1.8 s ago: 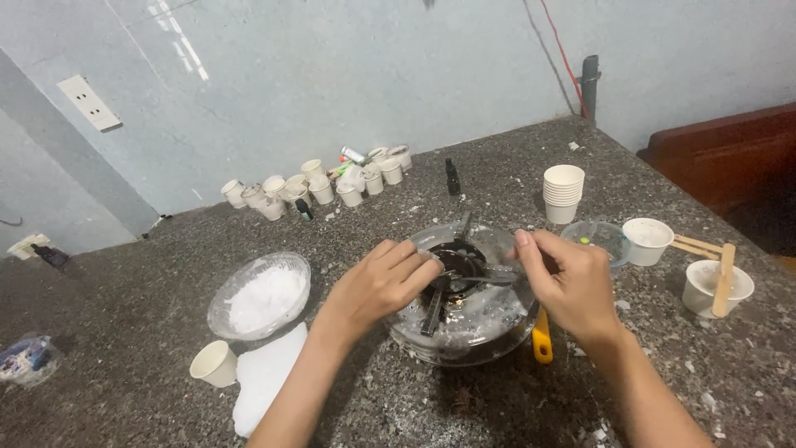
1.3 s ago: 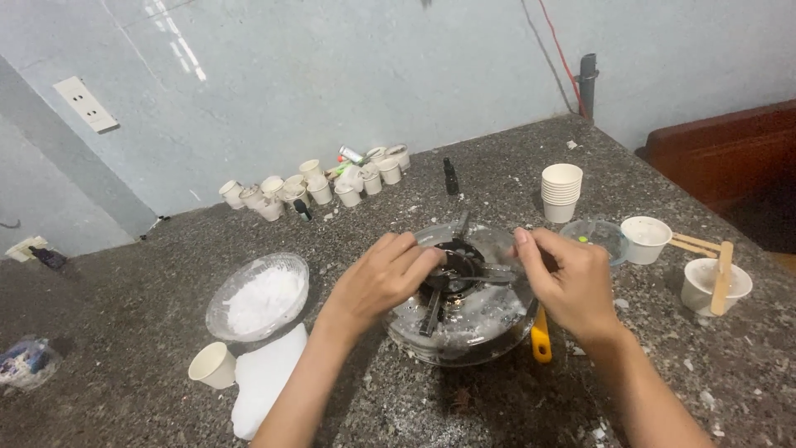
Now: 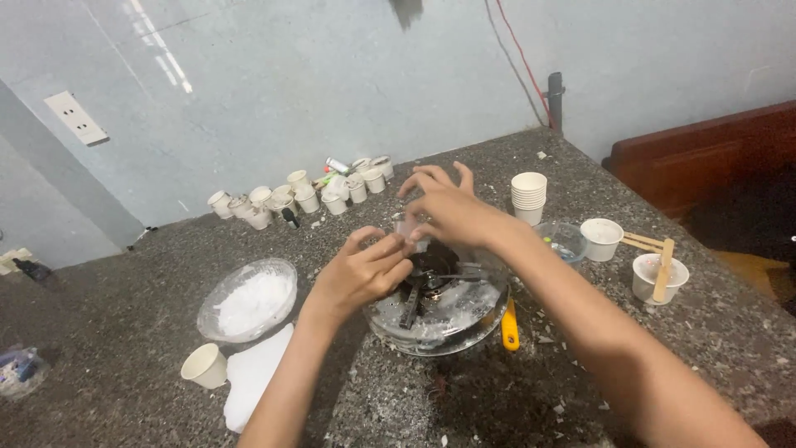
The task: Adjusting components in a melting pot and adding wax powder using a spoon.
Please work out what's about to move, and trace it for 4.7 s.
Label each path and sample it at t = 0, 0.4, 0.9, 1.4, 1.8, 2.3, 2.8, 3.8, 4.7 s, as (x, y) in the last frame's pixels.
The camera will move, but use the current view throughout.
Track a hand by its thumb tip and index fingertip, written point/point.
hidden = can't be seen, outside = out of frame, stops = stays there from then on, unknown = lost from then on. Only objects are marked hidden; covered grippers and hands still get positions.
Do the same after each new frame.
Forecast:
small clear plastic glitter bag: (409, 233) (410, 240) (413, 238) (398, 263) (160, 357) (122, 442) stops
left hand: (411, 258)/(399, 266) (390, 253)/(378, 233) (389, 271)/(396, 261) (380, 268)/(384, 265) (126, 363)/(133, 355) outside/(90, 435) (323, 270)/(319, 239) (357, 282)/(357, 273) (355, 286)/(356, 278)
right hand: (409, 245)/(417, 239) (412, 245)/(422, 239) (429, 246)/(421, 226) (493, 256)/(486, 239) (477, 240)/(472, 220) (469, 260)/(473, 252) (477, 272)/(474, 267) (475, 263)/(475, 251) (464, 281)/(490, 280)

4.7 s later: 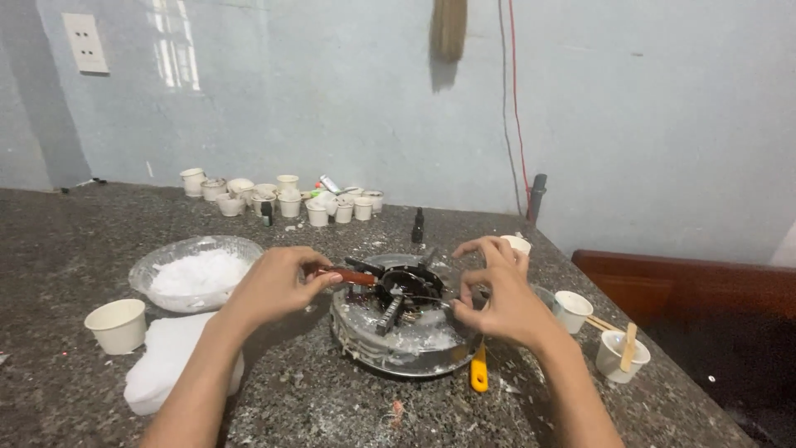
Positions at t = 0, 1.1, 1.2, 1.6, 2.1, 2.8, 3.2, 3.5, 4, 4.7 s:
metal spoon: (429, 300) (438, 271) (437, 273) (441, 271) (428, 277) (441, 271) (432, 275) (442, 270) (437, 267) (432, 268)
left hand: (332, 280)/(332, 276) (336, 288)/(335, 292) (335, 291)/(333, 292) (332, 292)/(333, 290) (331, 291)/(332, 287) (330, 290)/(330, 281) (328, 291)/(328, 281) (329, 291)/(328, 280) (327, 298)/(325, 282) (330, 303)/(324, 288)
right hand: (447, 306)/(472, 313) (452, 265)/(459, 265) (453, 266)/(458, 265) (455, 264)/(462, 263) (449, 262)/(451, 266) (461, 253)/(466, 254) (452, 258)/(457, 258) (459, 258)/(465, 256) (464, 249)/(470, 257) (460, 248)/(464, 255)

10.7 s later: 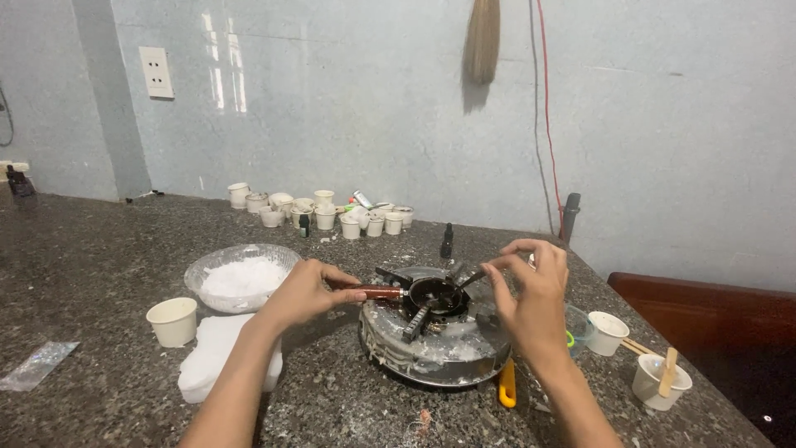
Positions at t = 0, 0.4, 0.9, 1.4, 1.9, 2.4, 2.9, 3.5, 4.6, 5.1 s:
right hand: (487, 266)/(493, 273) (488, 266)/(494, 274) (486, 266)/(491, 275) (472, 280)/(480, 283) (479, 273)/(489, 280) (477, 283)/(485, 288) (470, 282)/(480, 288) (480, 281)/(491, 291) (474, 283)/(481, 287) (469, 281)/(479, 289)

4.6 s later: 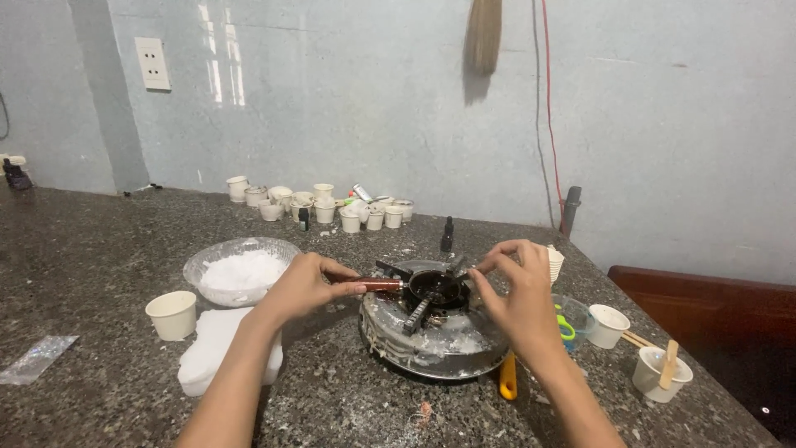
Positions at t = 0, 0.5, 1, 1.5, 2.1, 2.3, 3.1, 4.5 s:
right hand: (474, 275)/(481, 279) (469, 272)/(479, 281) (476, 271)/(484, 281) (470, 274)/(479, 281) (472, 276)/(481, 285) (468, 275)/(477, 282) (482, 263)/(489, 275) (487, 257)/(492, 263)

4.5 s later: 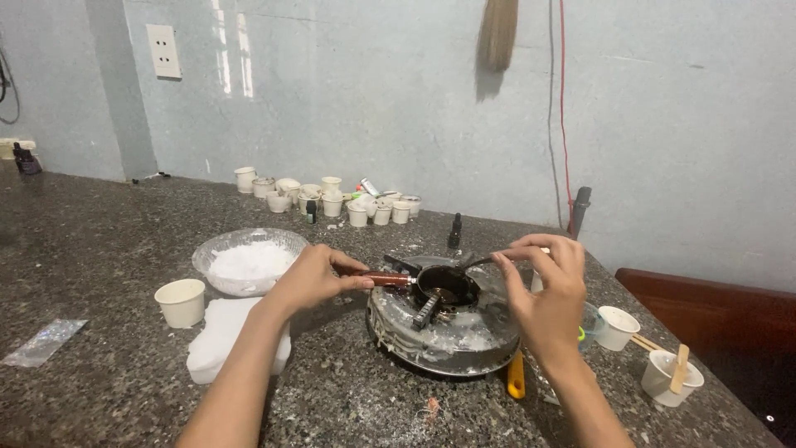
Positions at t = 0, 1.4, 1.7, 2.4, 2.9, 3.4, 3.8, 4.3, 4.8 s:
metal spoon: (473, 264) (471, 264) (475, 257) (469, 267) (469, 271) (471, 276) (459, 282) (473, 278) (474, 270)
right hand: (500, 255)/(505, 261) (494, 257)/(498, 261) (504, 252)/(506, 256) (489, 263)/(492, 266) (487, 264)/(492, 269) (487, 263)/(491, 266) (478, 268)/(485, 273) (486, 268)/(493, 275) (496, 258)/(499, 265)

